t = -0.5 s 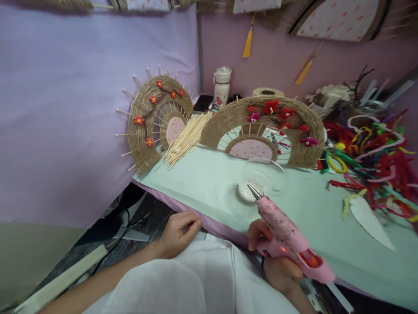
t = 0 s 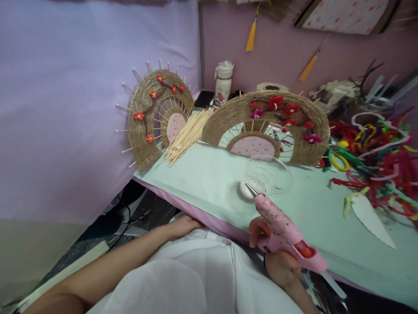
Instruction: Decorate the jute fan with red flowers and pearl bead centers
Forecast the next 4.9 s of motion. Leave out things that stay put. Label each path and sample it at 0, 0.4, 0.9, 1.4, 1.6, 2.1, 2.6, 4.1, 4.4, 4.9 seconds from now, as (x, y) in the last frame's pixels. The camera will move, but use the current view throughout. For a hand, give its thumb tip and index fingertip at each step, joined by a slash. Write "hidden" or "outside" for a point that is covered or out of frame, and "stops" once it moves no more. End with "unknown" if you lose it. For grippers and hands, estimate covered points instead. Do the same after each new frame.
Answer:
pink hot glue gun: (283, 231) (285, 227) (297, 227) (292, 222) (299, 224) (300, 225) (299, 229) (410, 212) outside (403, 211)
left hand: (204, 227)/(209, 226) (214, 245)/(222, 249) (222, 246)/(224, 241) (215, 242)/(226, 217) (215, 230)/(230, 209) (215, 258)/(228, 249) (221, 241)/(224, 222) (200, 144)/(206, 141) unknown
right hand: (293, 258)/(252, 219) (282, 241)/(250, 225) (291, 246)/(267, 230) (290, 240)/(265, 232) (300, 241)/(270, 230) (298, 242)/(272, 232) (298, 244)/(270, 236) outside/(352, 208) outside/(373, 201) outside/(358, 207)

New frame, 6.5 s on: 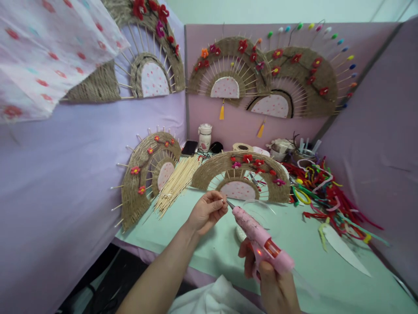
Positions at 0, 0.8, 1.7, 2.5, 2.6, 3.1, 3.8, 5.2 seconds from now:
pink hot glue gun: (260, 239) (259, 241) (260, 243) (258, 239) (258, 240) (258, 242) (257, 241) (341, 245)
small white pearl bead: (225, 201) (223, 201) (224, 202) (227, 200) (227, 201) (228, 203) (227, 203) (197, 155)
left hand: (224, 203)/(221, 199) (224, 202)/(220, 200) (225, 202)/(221, 200) (228, 199)/(226, 201) (229, 200)/(227, 201) (227, 202)/(227, 202) (227, 201)/(227, 202) (195, 155)/(197, 155)
right hand: (260, 258)/(240, 247) (260, 256)/(244, 221) (260, 260)/(243, 226) (258, 259)/(240, 253) (257, 259)/(241, 255) (256, 260)/(240, 243) (256, 256)/(239, 250) (321, 238)/(301, 213)

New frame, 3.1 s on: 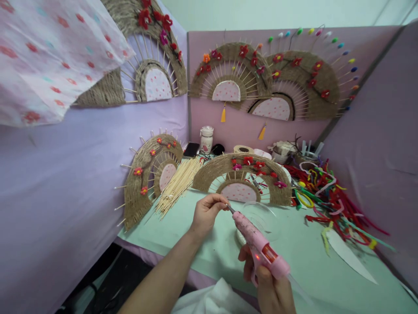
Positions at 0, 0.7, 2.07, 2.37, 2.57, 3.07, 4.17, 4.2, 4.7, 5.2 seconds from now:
pink hot glue gun: (258, 244) (257, 243) (342, 249) (337, 241) (335, 237) stops
small white pearl bead: (228, 205) (227, 205) (198, 157) (210, 152) (210, 153) (210, 153) (211, 153) (211, 153) hidden hidden
left hand: (227, 203)/(227, 204) (227, 203)/(227, 204) (196, 157)/(198, 157) (207, 152)/(210, 154) (207, 153)/(210, 155) (208, 153)/(210, 156) (210, 153)/(211, 156) (210, 153)/(211, 156) (208, 154)/(211, 154) (206, 162)/(208, 154)
right hand: (255, 262)/(240, 245) (256, 258)/(239, 252) (321, 241)/(302, 216) unknown

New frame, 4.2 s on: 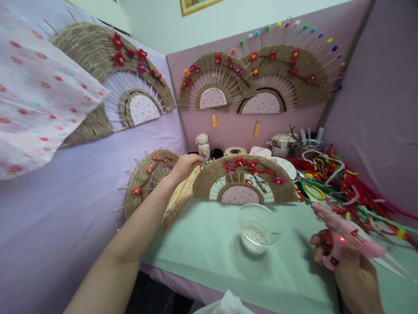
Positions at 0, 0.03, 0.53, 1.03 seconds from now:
left hand: (202, 162)/(204, 164) (202, 162)/(204, 164) (200, 162)/(203, 162) (199, 170)/(200, 163)

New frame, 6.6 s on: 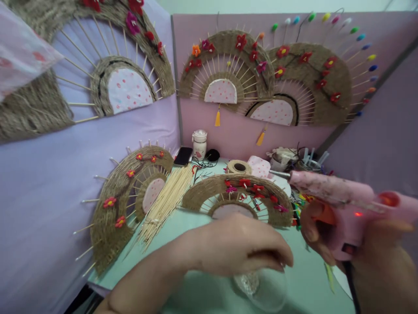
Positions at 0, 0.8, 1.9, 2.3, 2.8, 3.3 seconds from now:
pink hot glue gun: (349, 202) hidden (271, 192) stops
small white pearl bead: hidden (220, 163) (226, 167) stops
left hand: (281, 264)/(287, 274) (221, 160)/(216, 159) (231, 165)/(226, 167) (232, 165)/(226, 167) stops

